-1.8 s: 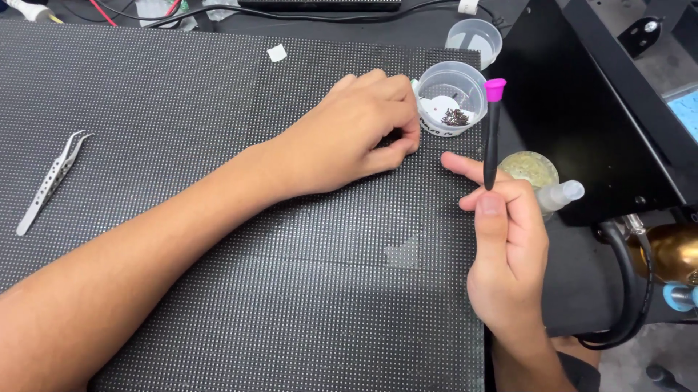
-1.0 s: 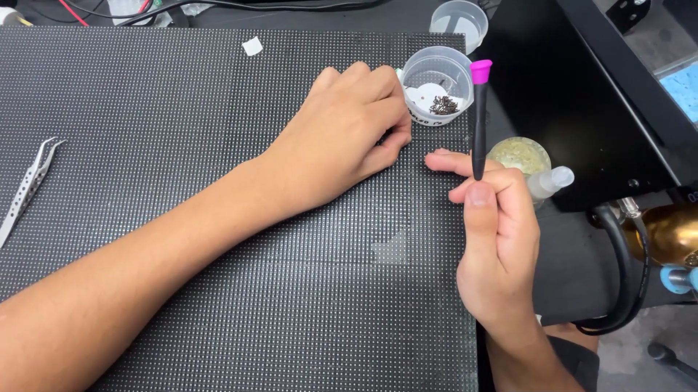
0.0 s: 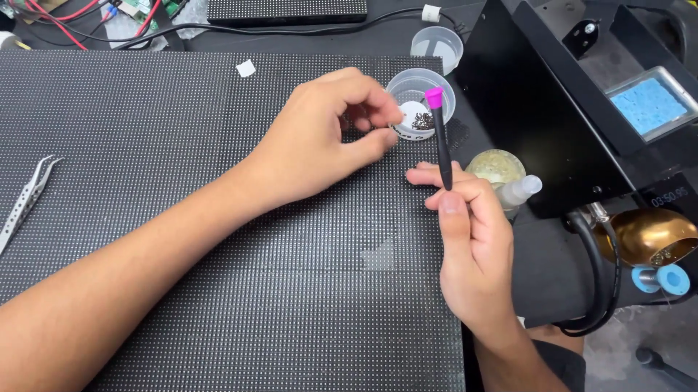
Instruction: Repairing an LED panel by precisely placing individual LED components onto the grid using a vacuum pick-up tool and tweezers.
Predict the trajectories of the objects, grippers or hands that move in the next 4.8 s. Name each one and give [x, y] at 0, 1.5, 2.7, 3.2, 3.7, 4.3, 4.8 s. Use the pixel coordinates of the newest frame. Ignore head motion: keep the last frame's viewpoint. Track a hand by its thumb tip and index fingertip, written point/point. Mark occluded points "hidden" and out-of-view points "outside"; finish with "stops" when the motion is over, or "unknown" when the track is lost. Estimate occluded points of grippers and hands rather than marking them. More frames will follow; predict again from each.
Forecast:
black precision screwdriver with magenta cap: [442, 144] [386, 108] [400, 116] [393, 112] [308, 85] [308, 93] [306, 93]
left hand: [394, 141]/[399, 128] [398, 132]/[406, 45] [403, 130]/[435, 91] [390, 122]/[422, 72] [321, 101]/[309, 18] [320, 109]/[316, 30] [318, 107]/[313, 34]
right hand: [450, 196]/[429, 206] [392, 217]/[383, 212] [393, 220]/[383, 216] stops

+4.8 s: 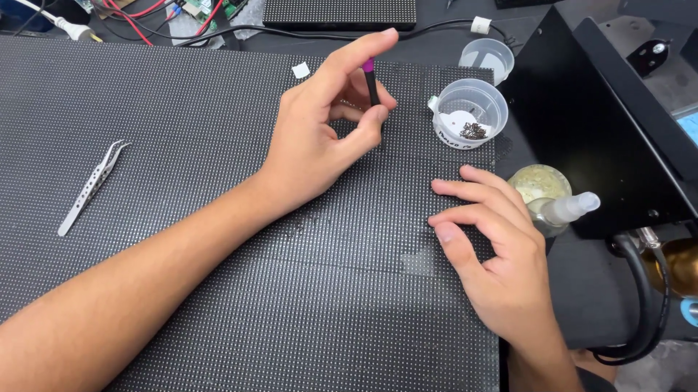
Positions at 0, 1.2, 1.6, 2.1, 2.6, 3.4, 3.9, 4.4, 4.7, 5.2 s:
black precision screwdriver with magenta cap: [373, 95] [386, 106] [390, 106] [374, 78] [443, 206] [468, 186] stops
left hand: [380, 109]/[390, 39] [397, 120]/[414, 65] [397, 119]/[419, 69] [382, 101]/[399, 39] [436, 225]/[461, 193] [273, 206]/[277, 203] [311, 230]/[297, 227] [305, 223]/[296, 227] [296, 209]/[291, 214] [293, 201]/[286, 209]
right hand: [442, 221]/[434, 224] [444, 221]/[435, 226] [443, 222]/[435, 227] [444, 223]/[441, 217] [459, 222]/[456, 210] [463, 214]/[434, 223] [458, 219]/[439, 212] stops

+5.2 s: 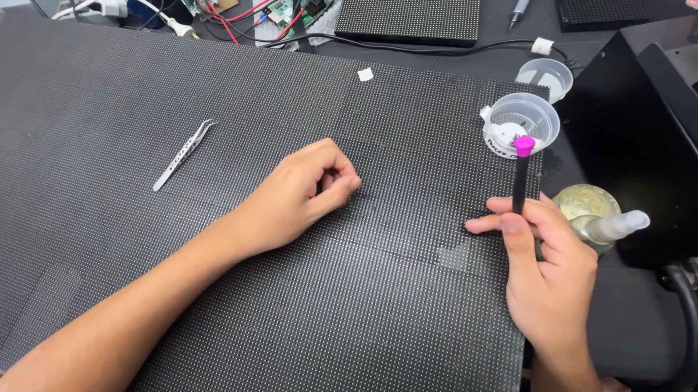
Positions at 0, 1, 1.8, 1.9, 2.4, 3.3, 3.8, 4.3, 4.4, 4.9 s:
black precision screwdriver with magenta cap: [520, 187] [577, 179] [590, 186] [590, 185] [586, 180] [553, 188] [547, 187] [520, 186] [510, 187] [437, 72]
left hand: [356, 182]/[348, 188] [447, 163]/[443, 155] [462, 152]/[468, 147] [461, 153]/[468, 149] [453, 150]/[455, 144] [450, 165]/[432, 170] [422, 174]/[421, 183] [477, 198]/[467, 167] [480, 223]/[504, 179] [454, 85]/[458, 88]
right hand: [511, 212]/[491, 206] [547, 211]/[528, 209] [559, 212]/[539, 208] [558, 213]/[539, 208] [555, 213]/[537, 207] [555, 218]/[530, 210] [555, 219]/[529, 223] [535, 220]/[519, 213] [529, 221]/[515, 213] [505, 222]/[499, 219]

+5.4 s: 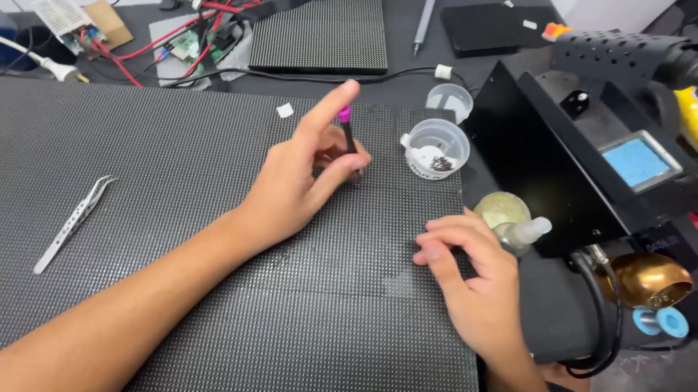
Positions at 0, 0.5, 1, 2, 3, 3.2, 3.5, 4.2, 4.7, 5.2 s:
black precision screwdriver with magenta cap: [350, 143] [371, 154] [371, 154] [408, 153] [405, 154] [404, 153] [404, 152] [403, 154] [395, 147] [403, 156]
left hand: [360, 161]/[347, 85] [374, 168]/[374, 118] [377, 168]/[378, 121] [409, 164]/[437, 132] [410, 170]/[433, 129] [411, 170]/[433, 124] [404, 166]/[435, 132] [401, 167]/[432, 130] [400, 158]/[418, 110] [403, 164]/[426, 126]

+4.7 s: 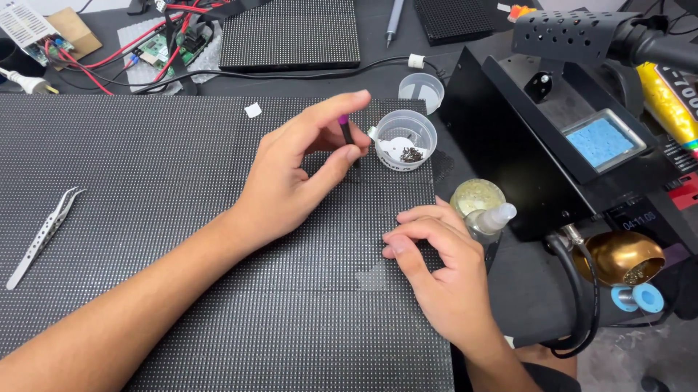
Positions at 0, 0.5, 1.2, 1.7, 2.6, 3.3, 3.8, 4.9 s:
black precision screwdriver with magenta cap: [349, 140] [359, 149] [358, 147] [402, 213] [415, 193] [417, 191] [412, 193] [417, 188]
left hand: [356, 151]/[367, 102] [361, 157]/[377, 118] [361, 155]/[377, 116] [405, 233]/[420, 190] [239, 206]/[245, 206] [224, 188]/[220, 186] [198, 226]/[167, 234] [359, 169]/[354, 173]
right hand: [395, 236]/[388, 250] [394, 236]/[386, 246] [396, 237]/[388, 244] [404, 233]/[397, 239] [418, 225]/[391, 246] [416, 223]/[396, 239] [414, 226]/[394, 240] [416, 222]/[393, 234]

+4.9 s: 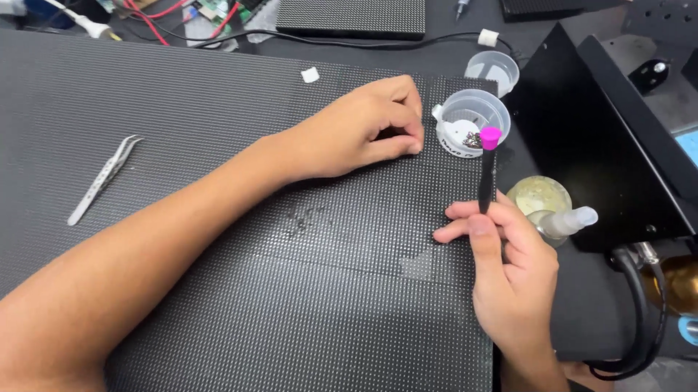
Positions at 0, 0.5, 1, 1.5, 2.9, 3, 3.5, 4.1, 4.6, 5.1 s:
black precision screwdriver with magenta cap: [486, 177] [496, 174] [536, 171] [533, 169] [502, 169] [485, 162] [438, 100] [437, 103] [448, 112] [468, 117]
left hand: [422, 149]/[414, 153] [418, 155]/[413, 158] [442, 154]/[435, 159] [445, 156]/[432, 156] [490, 165]/[502, 136] [502, 182]/[510, 161] [454, 104]/[443, 102] [455, 110]/[442, 106] [465, 126]/[452, 117] [477, 133]/[508, 94]
right hand: [482, 215]/[449, 224] [486, 212]/[462, 212] [499, 214]/[488, 207] [499, 213]/[487, 206] [489, 213]/[480, 202] [482, 213]/[472, 198] [466, 216]/[464, 214] [464, 217]/[464, 218] stops

